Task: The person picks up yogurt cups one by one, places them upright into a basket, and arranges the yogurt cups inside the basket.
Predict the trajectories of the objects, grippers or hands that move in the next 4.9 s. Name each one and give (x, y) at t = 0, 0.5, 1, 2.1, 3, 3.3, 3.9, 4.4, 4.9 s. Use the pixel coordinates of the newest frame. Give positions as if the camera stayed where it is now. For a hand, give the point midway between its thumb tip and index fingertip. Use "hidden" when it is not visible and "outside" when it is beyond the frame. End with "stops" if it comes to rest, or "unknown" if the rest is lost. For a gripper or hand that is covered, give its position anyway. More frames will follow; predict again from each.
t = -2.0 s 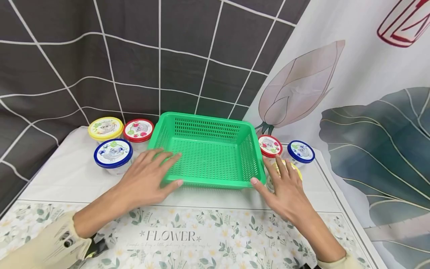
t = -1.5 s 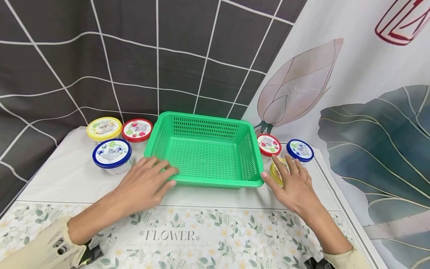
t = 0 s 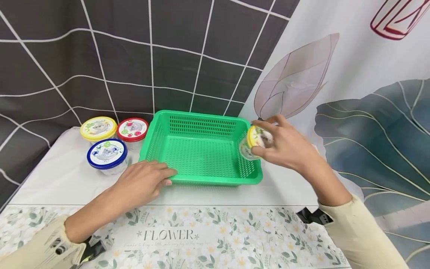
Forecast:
yogurt cup with yellow lid: (255, 143) (230, 160) (229, 163) (233, 163) stops
yogurt cup with blue lid: (296, 150) (296, 150) (296, 150) (296, 150) (294, 151) (295, 144) (295, 126) (279, 120) (262, 120)
right hand: (257, 136) (226, 153) (223, 159) (283, 138) (293, 143) (294, 137) (295, 120) (280, 112) (264, 114)

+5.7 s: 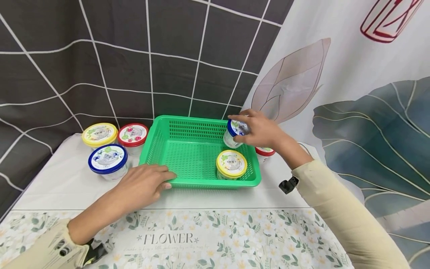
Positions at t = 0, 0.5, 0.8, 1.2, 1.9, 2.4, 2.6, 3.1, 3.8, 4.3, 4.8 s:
yogurt cup with blue lid: (235, 134) (229, 139) (226, 140) (225, 141) (225, 142) (226, 142) stops
right hand: (235, 127) (226, 135) (222, 136) (221, 138) (222, 139) (224, 139) (229, 137) (244, 134) (256, 136) (257, 141) (256, 142)

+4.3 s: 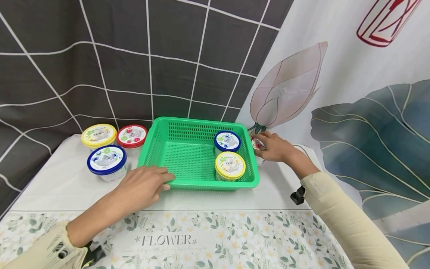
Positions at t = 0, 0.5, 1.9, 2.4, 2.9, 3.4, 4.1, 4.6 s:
yogurt cup with red lid: (260, 150) (256, 148) (263, 142) (269, 135) (264, 127) (242, 128) (213, 138) (207, 149)
right hand: (256, 143) (254, 144) (263, 134) (265, 124) (262, 115) (246, 119) (218, 133) (206, 144)

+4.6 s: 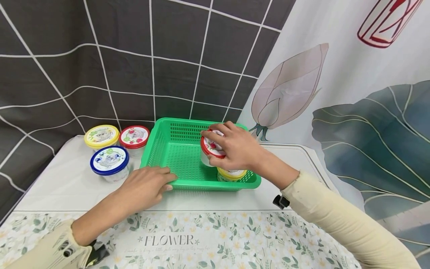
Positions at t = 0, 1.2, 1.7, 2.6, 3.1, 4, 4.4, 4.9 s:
yogurt cup with red lid: (213, 149) (199, 164) (198, 165) (198, 164) (198, 164) stops
left hand: (176, 185) (176, 185) (176, 185) (176, 185) (177, 185) (145, 151) (129, 152) (124, 159)
right hand: (208, 145) (193, 161) (191, 165) (192, 166) (192, 165) (225, 174) (235, 187) (239, 187)

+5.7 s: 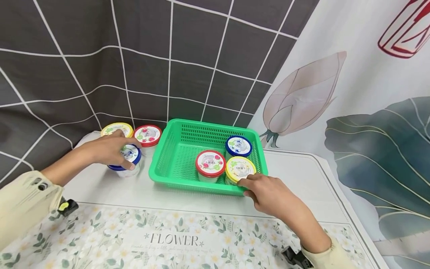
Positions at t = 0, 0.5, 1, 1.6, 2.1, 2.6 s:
yogurt cup with blue lid: (126, 161) (124, 161) (127, 162) (125, 153) (129, 138) (151, 134)
left hand: (137, 159) (137, 160) (140, 159) (135, 152) (139, 137) (159, 131)

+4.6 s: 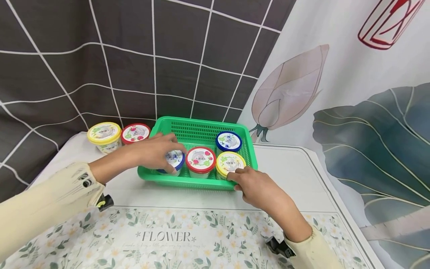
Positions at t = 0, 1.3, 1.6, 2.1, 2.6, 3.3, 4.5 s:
left hand: (184, 164) (184, 164) (185, 164) (183, 161) (173, 146) (135, 132) (116, 135)

